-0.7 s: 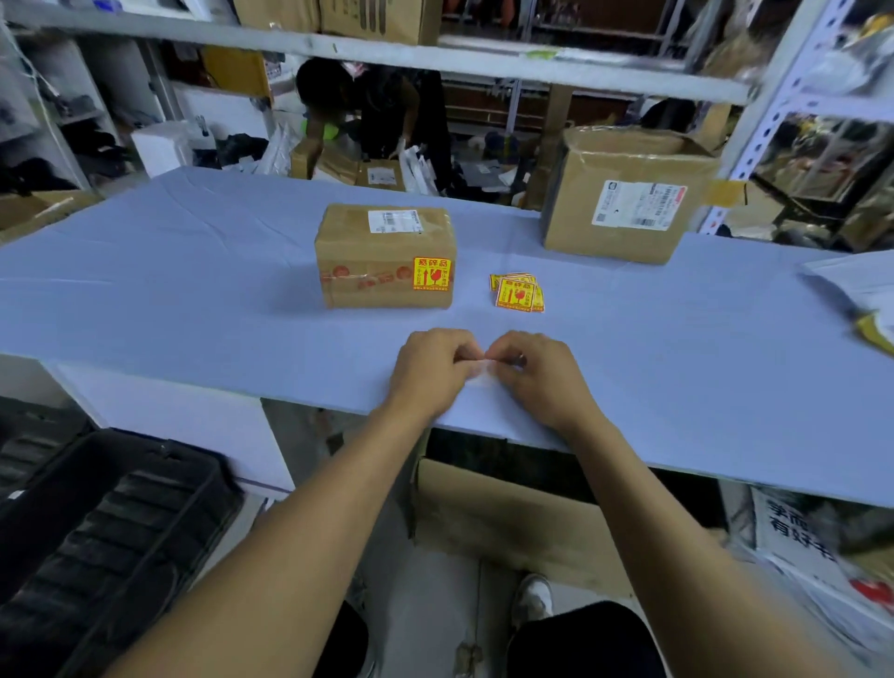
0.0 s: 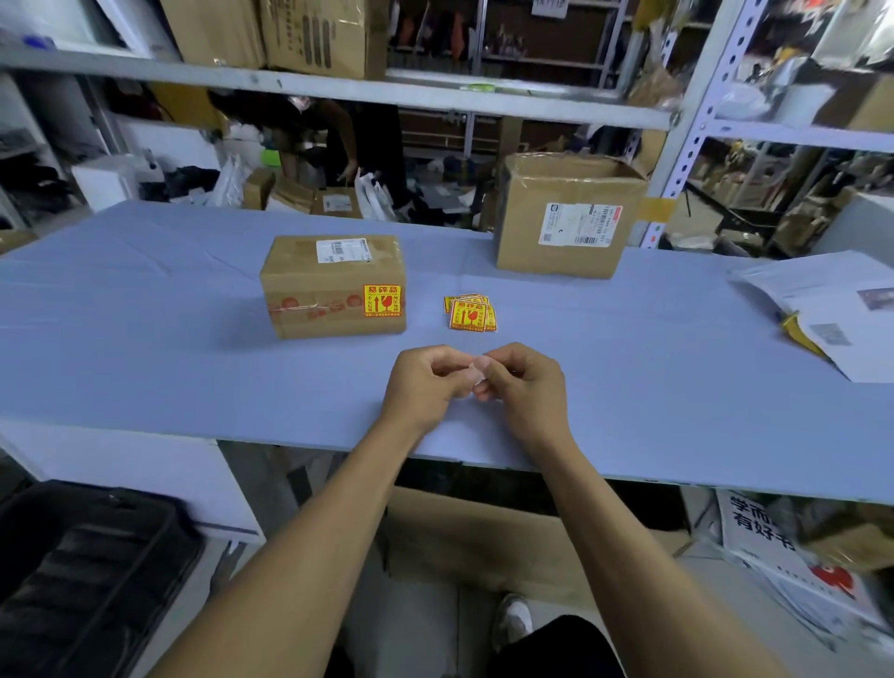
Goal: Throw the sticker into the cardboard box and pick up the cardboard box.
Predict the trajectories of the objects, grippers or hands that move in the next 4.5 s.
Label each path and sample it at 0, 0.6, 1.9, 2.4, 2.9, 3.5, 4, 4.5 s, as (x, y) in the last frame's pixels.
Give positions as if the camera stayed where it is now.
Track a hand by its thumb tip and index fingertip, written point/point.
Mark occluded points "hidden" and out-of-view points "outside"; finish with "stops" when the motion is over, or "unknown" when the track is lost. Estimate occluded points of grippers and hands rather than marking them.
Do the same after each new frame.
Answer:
small pale sticker scrap: (478, 375) (475, 366) (515, 293) hidden hidden hidden hidden hidden
small sealed cardboard box with yellow fragile label: (335, 287) (335, 287) (335, 287) (335, 287) (335, 287) (336, 278) (372, 293) (454, 352)
left hand: (473, 372)/(477, 366) (472, 370)/(475, 366) (501, 294)/(503, 303) (560, 122)/(548, 130) (504, 139)/(501, 156) (311, 302)/(290, 238) (328, 315)/(319, 250) (386, 368)/(406, 306)
right hand: (484, 361)/(481, 370) (481, 365)/(475, 376) (541, 307)/(519, 299) (616, 136)/(613, 150) (598, 154)/(597, 167) (386, 295)/(397, 239) (424, 305)/(435, 255) (514, 401)/(522, 325)

